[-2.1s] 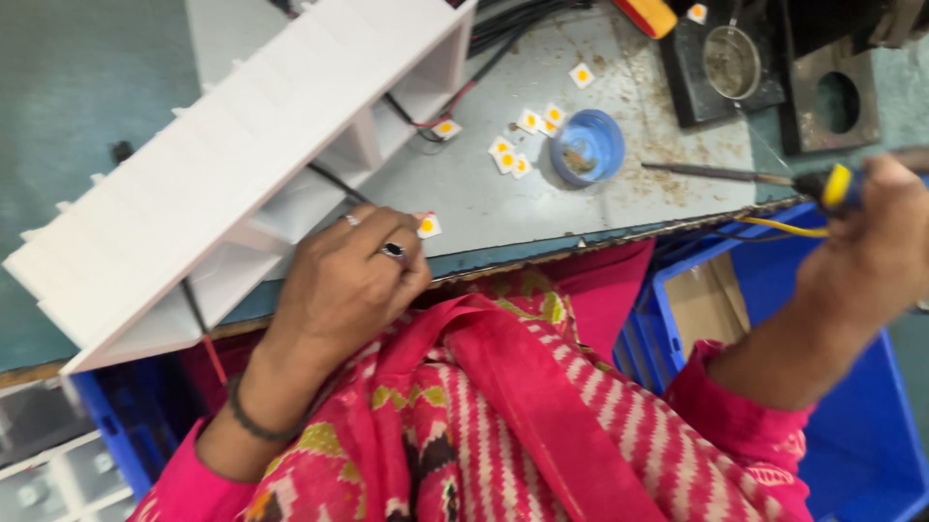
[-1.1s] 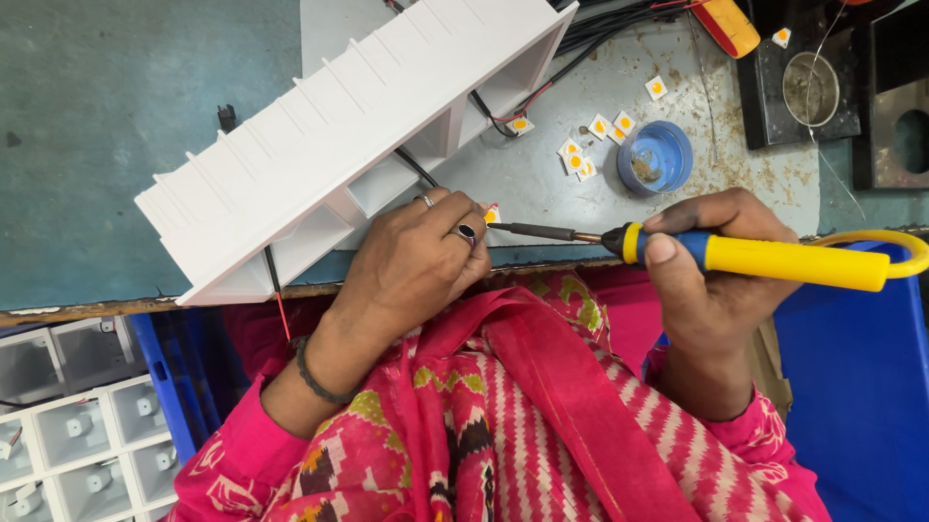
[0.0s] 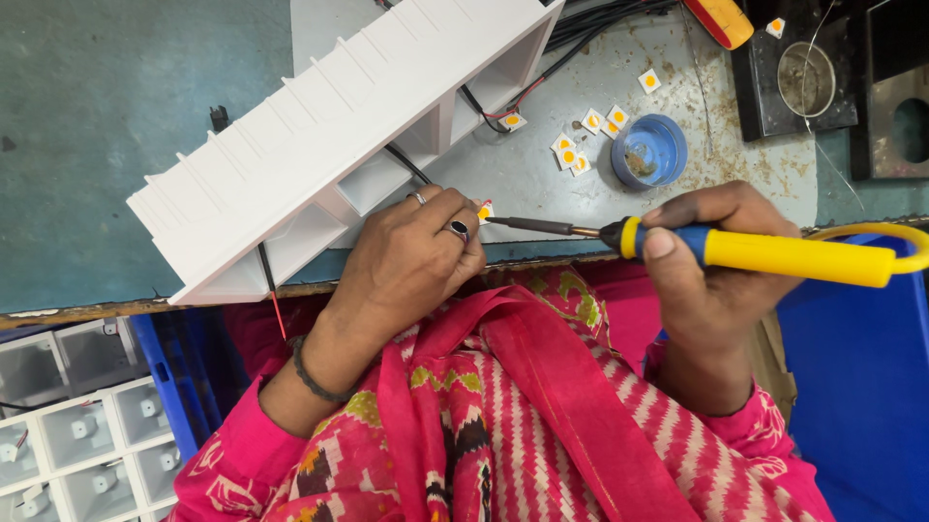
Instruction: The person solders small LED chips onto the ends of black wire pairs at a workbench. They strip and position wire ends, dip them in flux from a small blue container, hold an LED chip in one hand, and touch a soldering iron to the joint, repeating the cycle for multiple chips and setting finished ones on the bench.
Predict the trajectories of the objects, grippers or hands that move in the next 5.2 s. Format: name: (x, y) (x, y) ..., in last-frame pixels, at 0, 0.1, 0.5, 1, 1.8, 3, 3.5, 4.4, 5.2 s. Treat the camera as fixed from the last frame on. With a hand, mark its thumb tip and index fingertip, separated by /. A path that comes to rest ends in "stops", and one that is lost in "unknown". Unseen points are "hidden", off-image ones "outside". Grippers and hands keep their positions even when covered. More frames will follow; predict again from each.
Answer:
yellow and blue soldering iron: (674, 242) (683, 242) (688, 249) (685, 267) (650, 248) (675, 249) (767, 243) (789, 228) (754, 164)
white plastic housing with compartments: (350, 138) (350, 138) (350, 138) (350, 138) (350, 138) (350, 138) (350, 138) (316, 110) (377, 99)
white LED chip with yellow dot: (483, 212) (484, 212) (485, 217) (486, 221) (486, 212) (484, 212) (493, 194) (506, 98) (506, 98)
black cable with red and black leads: (408, 164) (408, 163) (407, 168) (406, 169) (411, 160) (407, 161) (408, 158) (470, 104) (470, 104)
black cable with red and black leads: (267, 268) (267, 268) (267, 268) (267, 268) (267, 268) (267, 268) (267, 268) (276, 205) (334, 198)
left hand: (475, 236)/(461, 231) (475, 236)/(461, 231) (473, 240)/(459, 240) (473, 247)/(467, 241) (474, 232)/(467, 229) (473, 237)/(465, 232) (470, 213)/(460, 206) (311, 275)/(324, 232) (427, 196)/(429, 185)
right hand: (653, 226)/(665, 228) (669, 229)/(679, 227) (677, 240)/(684, 229) (675, 257)/(686, 245) (632, 240)/(647, 230) (658, 240)/(673, 230) (772, 235)/(773, 229) (807, 262)/(769, 244) (640, 197)/(740, 159)

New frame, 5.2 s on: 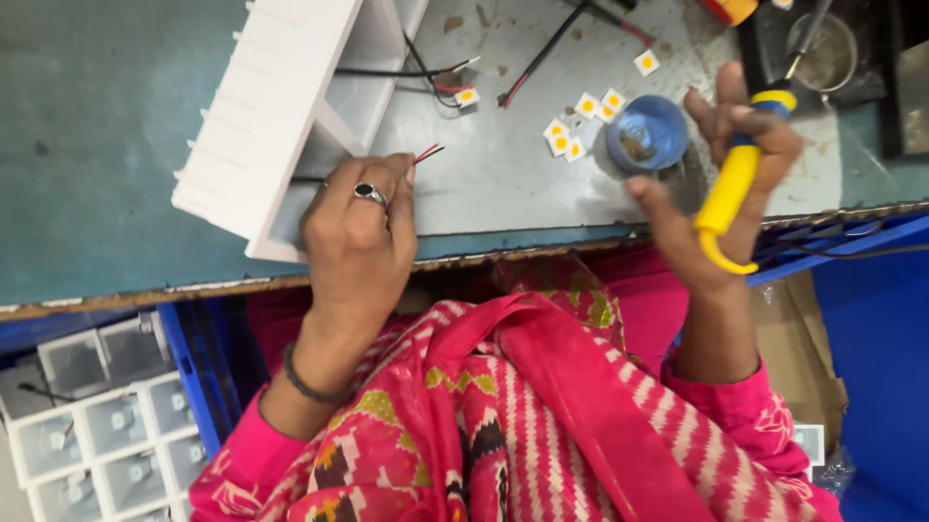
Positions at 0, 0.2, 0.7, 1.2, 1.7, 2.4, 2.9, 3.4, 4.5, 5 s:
yellow and blue soldering iron: (755, 130) (758, 120) (639, 138) (600, 129) (621, 150) (618, 175) (611, 178) (609, 177) (617, 172) (612, 185)
small blue flux cup: (647, 133) (647, 133) (533, 168) (512, 178) (507, 188) (503, 194) (499, 197) (497, 197) (507, 188) (506, 194)
black cable with red and black leads: (312, 180) (335, 187) (345, 193) (342, 198) (337, 193) stops
left hand: (407, 178)/(407, 165) (427, 188)/(425, 173) (441, 201)/(438, 191) (447, 210)/(441, 206) (445, 216)/(433, 220) (444, 212)/(430, 221) (437, 213)/(427, 220) (438, 207)/(422, 217) (440, 211)/(434, 207) (441, 213)/(434, 207)
right hand: (636, 175)/(738, 126) (615, 174)/(724, 120) (506, 212)/(606, 137) (495, 224)/(562, 133) (490, 222)/(576, 161) (493, 232)/(574, 198) (493, 233)/(566, 202) (489, 233)/(562, 197) (497, 226)/(570, 193) (499, 233)/(564, 203)

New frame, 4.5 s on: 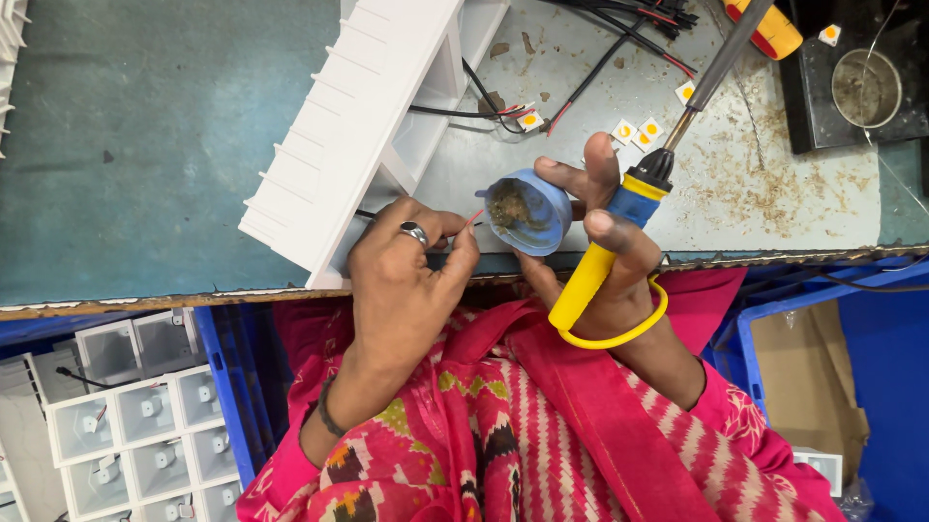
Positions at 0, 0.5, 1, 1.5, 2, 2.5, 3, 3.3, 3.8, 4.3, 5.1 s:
yellow and blue soldering iron: (631, 207) (626, 219) (618, 219) (616, 218) (609, 214) (611, 211) (607, 209) (606, 208) (606, 206) (779, 206) (738, 172)
small blue flux cup: (527, 212) (524, 219) (520, 220) (520, 220) (515, 218) (517, 216) (514, 216) (514, 215) (517, 213) (659, 186) (757, 177)
black cable with red and black leads: (367, 215) (369, 213) (365, 212) (365, 212) (366, 214) (367, 216) (370, 219) (371, 219) (372, 219) (375, 223) (391, 200)
left hand: (465, 231)/(460, 227) (464, 232)/(459, 226) (461, 228)/(456, 225) (461, 229)/(456, 224) (462, 239)/(454, 233) (465, 244)/(457, 237) (465, 250)/(458, 244) (467, 251)/(459, 244) (469, 250)/(461, 245) (471, 246)/(458, 246) (485, 226)/(470, 228)
right hand: (515, 246)/(588, 227) (517, 253)/(582, 236) (517, 256)/(576, 235) (519, 253)/(574, 235) (514, 251)/(567, 231) (510, 248)/(567, 227) (511, 249)/(562, 226) (512, 249)/(563, 226) (512, 245)/(566, 221) (626, 218)/(768, 194) (618, 197)/(708, 168)

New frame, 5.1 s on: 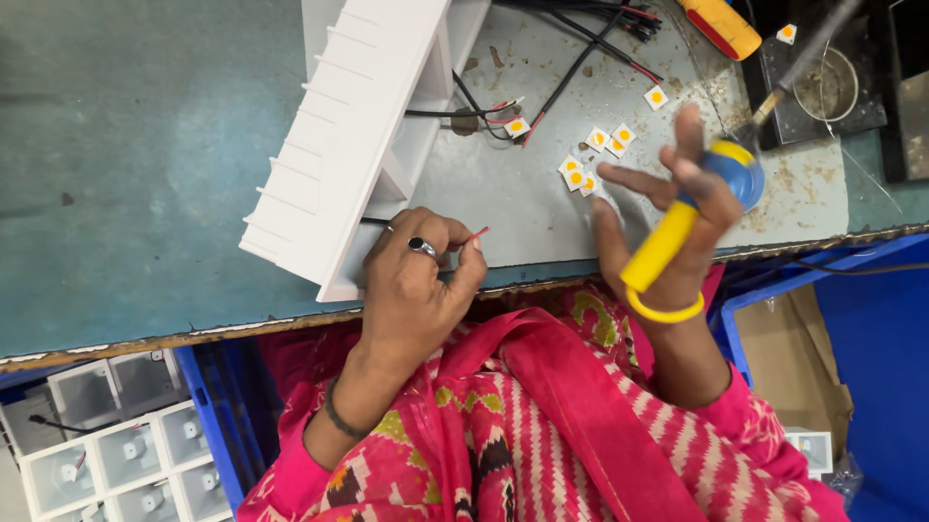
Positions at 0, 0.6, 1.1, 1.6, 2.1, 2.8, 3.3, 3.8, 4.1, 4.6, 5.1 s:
yellow and blue soldering iron: (711, 174) (599, 188) (589, 183) (577, 198) outside outside outside outside (926, 256) (690, 266) (662, 271)
white LED chip with yellow dot: (575, 178) (514, 225) (507, 227) (494, 237) (485, 243) (475, 247) (475, 248) (476, 247) (482, 244) (490, 239) (491, 237)
black cable with red and black leads: (377, 222) (389, 229) (399, 240) (401, 241) (384, 242) (370, 244) (367, 242) (369, 242) (381, 240) (392, 236) (395, 234)
left hand: (472, 241)/(458, 244) (477, 260)/(470, 254) (481, 276)/(473, 269) (480, 273)/(472, 263) (470, 276)/(458, 273) (459, 279)/(451, 282) (458, 278)/(450, 282) (459, 279)/(451, 283) (469, 276)/(456, 274) (476, 272)/(472, 249) (480, 271)/(473, 251)
right hand: (599, 203)/(682, 172) (518, 237)/(570, 199) (521, 233)/(555, 200) (519, 242)/(548, 214) outside outside outside outside (927, 239)/outside (663, 255)/(687, 243) (635, 259)/(658, 244)

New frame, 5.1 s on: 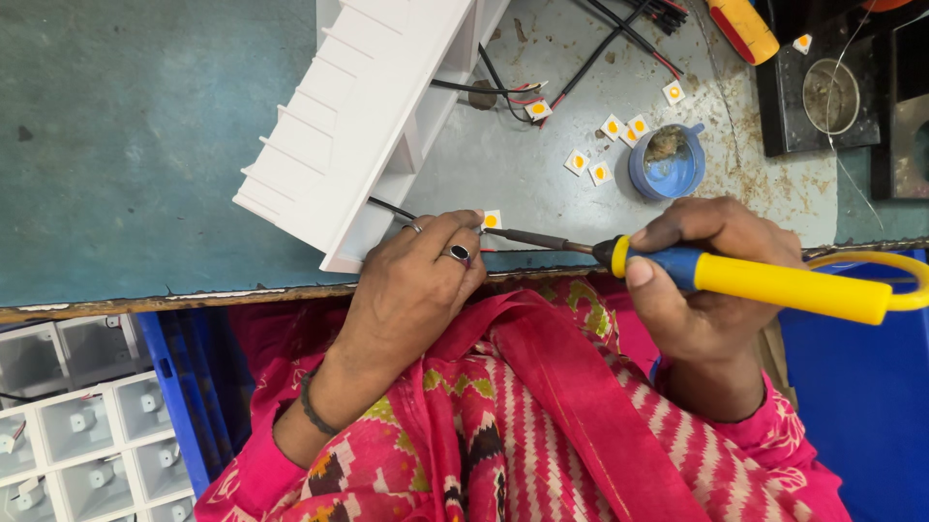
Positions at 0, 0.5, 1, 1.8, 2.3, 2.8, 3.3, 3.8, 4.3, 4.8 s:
yellow and blue soldering iron: (665, 265) (661, 273) (671, 281) (694, 281) (667, 271) (673, 269) (668, 211) (582, 180) (561, 163) (562, 157)
black cable with red and black leads: (393, 209) (397, 210) (396, 209) (393, 210) (397, 211) (397, 210) (396, 208) (396, 175) (391, 180) (382, 187)
left hand: (477, 254)/(473, 234) (480, 258)/(472, 243) (480, 260)/(474, 241) (478, 258)/(471, 246) (481, 257)/(471, 249) (481, 257)/(473, 247) (481, 253)/(469, 245) (490, 216)/(480, 211) (482, 222)/(488, 206) (472, 225)/(478, 213)
right hand: (639, 252)/(662, 239) (629, 260)/(649, 243) (633, 266)/(657, 249) (650, 268)/(671, 243) (634, 261)/(654, 241) (644, 260)/(665, 240) (652, 241)/(670, 183) (537, 218)/(562, 194) (493, 215)/(541, 178) (499, 214)/(541, 172)

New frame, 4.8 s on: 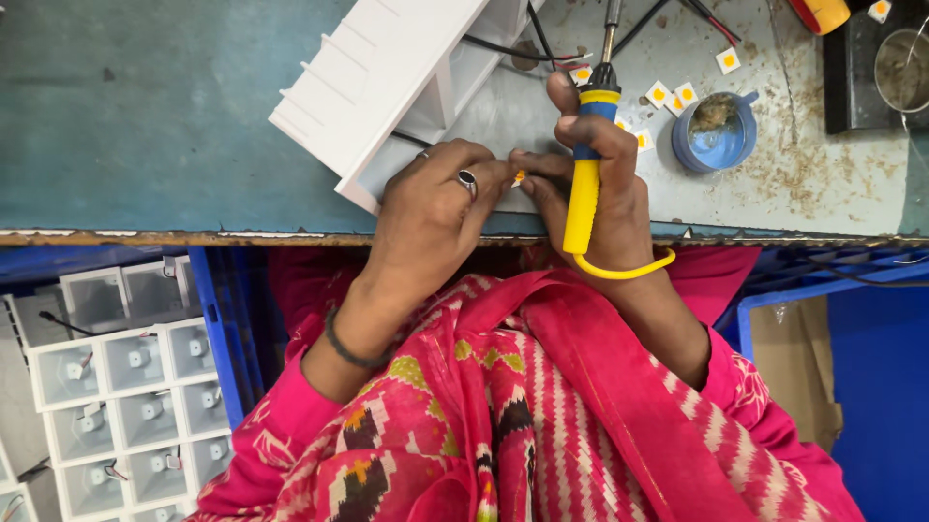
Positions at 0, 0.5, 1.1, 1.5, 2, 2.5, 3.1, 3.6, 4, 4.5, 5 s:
yellow and blue soldering iron: (595, 119) (594, 122) (591, 126) (834, 182) outside outside outside (821, 238) (692, 211) (688, 208) (670, 205)
white LED chip with yellow dot: (518, 177) (512, 173) (511, 172) (508, 172) (497, 178) (497, 179) (500, 177) (510, 170) stops
black cable with red and black leads: (414, 139) (413, 137) (415, 139) (413, 141) (391, 140) (388, 139) (394, 138) (415, 139) stops
left hand: (499, 184)/(506, 171) (496, 197)/(492, 185) (494, 199)/(493, 182) (491, 200)/(485, 196) (476, 197)/(473, 202) (476, 195)/(468, 205) (482, 195)/(470, 205) (492, 196)/(494, 187) stops
right hand: (528, 177)/(572, 132) (522, 178)/(574, 132) (526, 177)/(574, 133) (804, 191)/(851, 151) outside outside outside (809, 231)/(813, 221) (659, 197)/(674, 182) (653, 195)/(667, 180) (632, 196)/(649, 180)

